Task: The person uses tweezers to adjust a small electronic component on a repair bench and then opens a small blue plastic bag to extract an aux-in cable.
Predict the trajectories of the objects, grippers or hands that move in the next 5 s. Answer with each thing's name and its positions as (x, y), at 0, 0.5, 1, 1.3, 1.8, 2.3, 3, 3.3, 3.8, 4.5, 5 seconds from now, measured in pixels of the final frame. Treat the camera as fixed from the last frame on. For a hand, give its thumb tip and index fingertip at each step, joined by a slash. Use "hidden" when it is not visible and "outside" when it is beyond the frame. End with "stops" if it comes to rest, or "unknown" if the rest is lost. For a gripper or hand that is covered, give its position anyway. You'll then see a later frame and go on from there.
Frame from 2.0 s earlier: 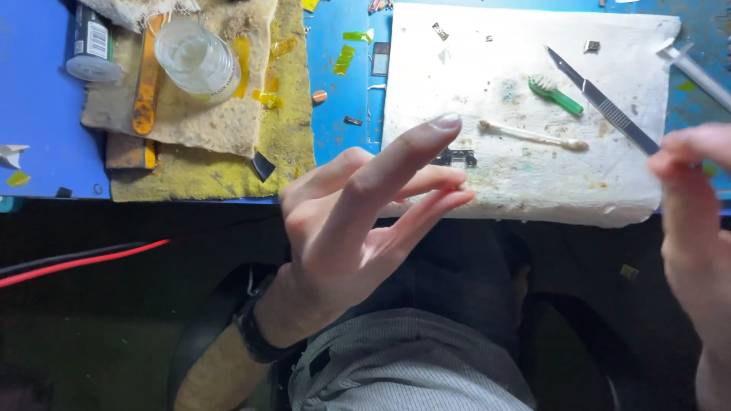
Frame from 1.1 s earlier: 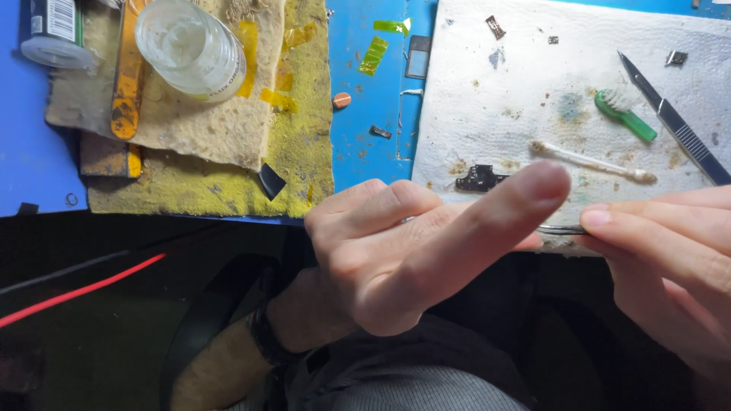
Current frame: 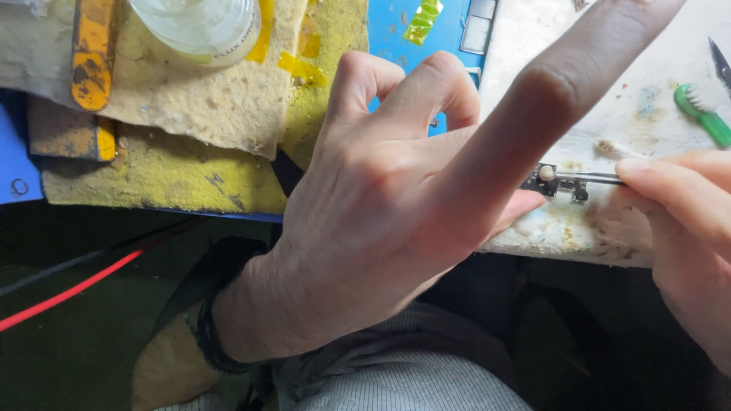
metal tweezers with cotton wad: (596, 178) (594, 176) (595, 176) (590, 190) (596, 188) (590, 191) (607, 201) (601, 190) (602, 199) (599, 184) (605, 190)
left hand: (530, 157)/(564, 80) (534, 150)/(585, 67) (528, 156)/(597, 76) (525, 155)/(604, 75) (526, 152)/(615, 74) (536, 142)/(613, 79) (532, 143)/(613, 80) (527, 142)/(608, 81) (530, 147)/(604, 77) (533, 142)/(610, 75) (529, 144)/(610, 81)
right hand: (645, 186)/(636, 169) (635, 185)/(628, 164) (634, 186)/(626, 169) (637, 187)/(629, 177) (645, 183)/(626, 184) (642, 186)/(626, 183) (650, 196)/(641, 192) (635, 186)/(631, 182) (648, 194)/(645, 190) (641, 184)/(636, 180) (643, 191)/(642, 184)

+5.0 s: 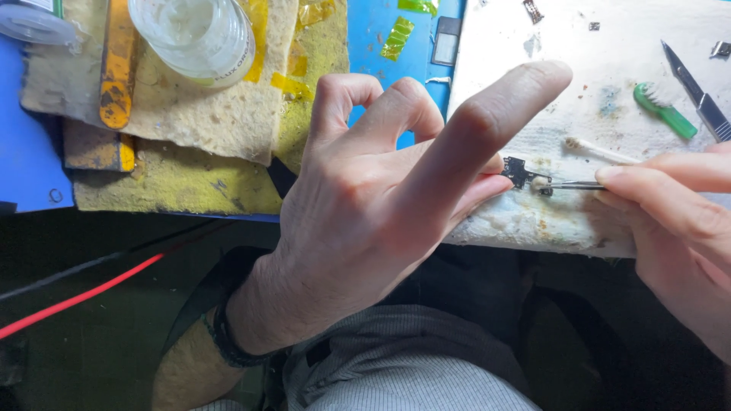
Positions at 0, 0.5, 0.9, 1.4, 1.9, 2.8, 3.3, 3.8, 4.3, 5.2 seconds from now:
metal tweezers with cotton wad: (584, 185) (614, 187) (595, 186) (608, 195) (587, 177) (592, 184) (597, 194) (598, 197) (597, 197) (581, 184)
right hand: (619, 184)/(616, 177) (650, 184)/(646, 176) (631, 181)/(621, 181) (648, 187)/(643, 178) (623, 182)/(619, 167) (634, 184)/(632, 174) (634, 191)/(633, 183) (626, 191)/(634, 185) (639, 190)/(634, 186) (622, 171)/(604, 173)

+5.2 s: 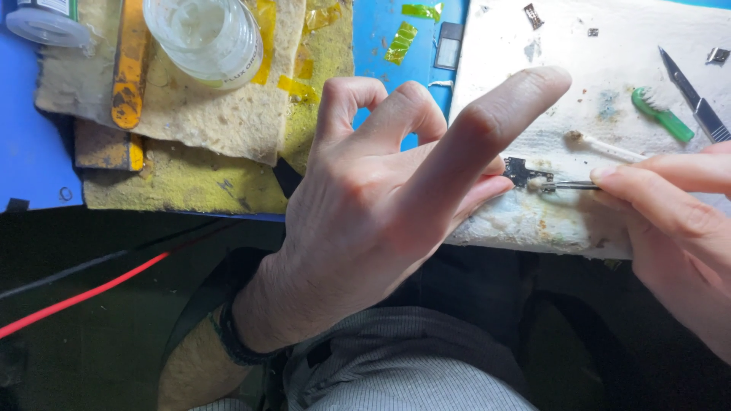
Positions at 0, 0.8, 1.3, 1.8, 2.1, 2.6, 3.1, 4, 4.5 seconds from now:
metal tweezers with cotton wad: (580, 185) (583, 182) (579, 187) (581, 180) (572, 184) (567, 196) (578, 179) (604, 167) (608, 179)
right hand: (621, 173)/(604, 174) (608, 177)/(604, 170) (615, 179)/(607, 175) (605, 180)/(599, 171) (608, 177)/(596, 176) (610, 179)/(596, 177) (608, 178)/(602, 170) (623, 175)/(621, 160) (644, 186)/(640, 168)

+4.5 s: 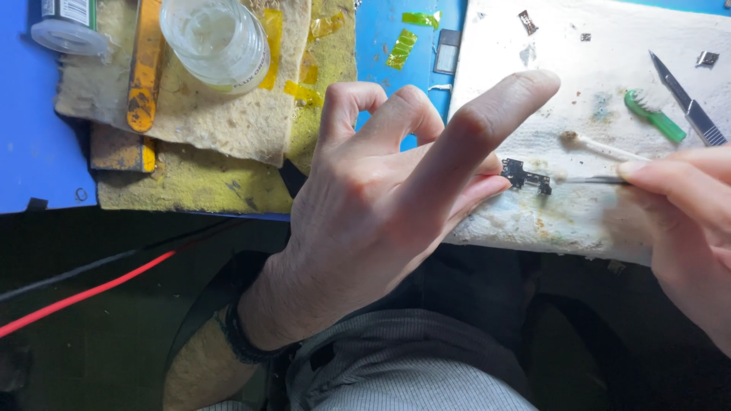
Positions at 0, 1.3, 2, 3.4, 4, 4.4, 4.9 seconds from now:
metal tweezers with cotton wad: (603, 179) (583, 202) (614, 205) (600, 182) (570, 188) (568, 184) (559, 176)
small black circuit board: (523, 177) (523, 177) (522, 177) (508, 184) stops
left hand: (502, 151)/(538, 90) (504, 155)/(536, 89) (502, 157)/(535, 84) (500, 200)/(525, 108) (505, 203)/(515, 66) stops
right hand: (638, 185)/(633, 168) (620, 193)/(618, 192) (645, 198)/(641, 192) (638, 190)/(634, 173) (611, 186)/(600, 179) (600, 180)/(594, 174) (591, 175)/(587, 164)

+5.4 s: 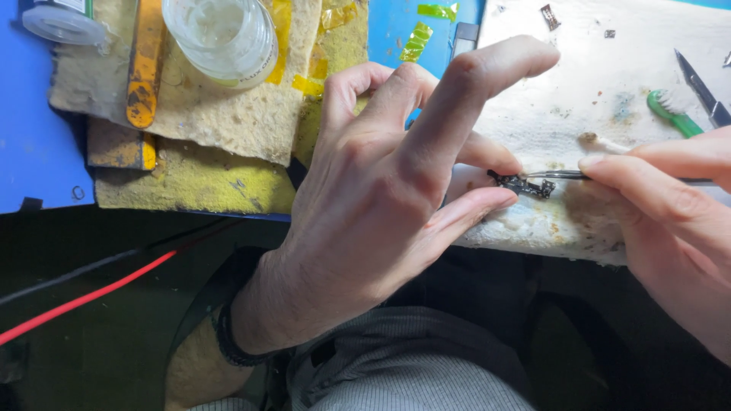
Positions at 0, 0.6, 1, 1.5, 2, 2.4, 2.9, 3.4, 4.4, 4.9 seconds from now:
metal tweezers with cotton wad: (570, 175) (576, 172) (571, 176) (571, 177) (579, 183) (589, 185) (583, 186) (611, 178) (597, 175) (605, 179)
right hand: (600, 181)/(599, 163) (602, 178)/(602, 163) (596, 179)/(597, 163) (592, 180)/(596, 163) (603, 177)/(598, 171) (632, 181)/(617, 175) (607, 181)/(605, 176) (645, 181)/(643, 167) (625, 181)/(624, 169) (630, 185)/(629, 170)

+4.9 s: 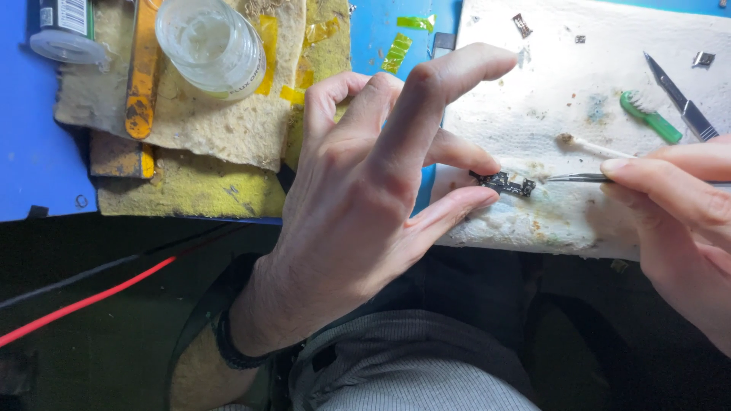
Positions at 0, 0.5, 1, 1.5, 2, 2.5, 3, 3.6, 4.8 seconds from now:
metal tweezers with cotton wad: (587, 178) (574, 190) (585, 190) (573, 195) (567, 191) (565, 190) (558, 188) (553, 185) (563, 182)
left hand: (498, 199)/(498, 67) (498, 200)/(499, 66) (499, 200)/(499, 66) (500, 199)/(499, 66) (499, 201)/(502, 69) (501, 201)/(499, 67) (502, 203)/(503, 68) (501, 208)/(502, 68) (502, 219)/(500, 54)
right hand: (612, 184)/(610, 168) (603, 188)/(601, 180) (622, 182)/(606, 180) (613, 184)/(599, 184) (613, 183)/(596, 183) (607, 181)/(589, 182) (596, 176)/(577, 174) (590, 172)/(573, 170) (596, 177)/(583, 170)

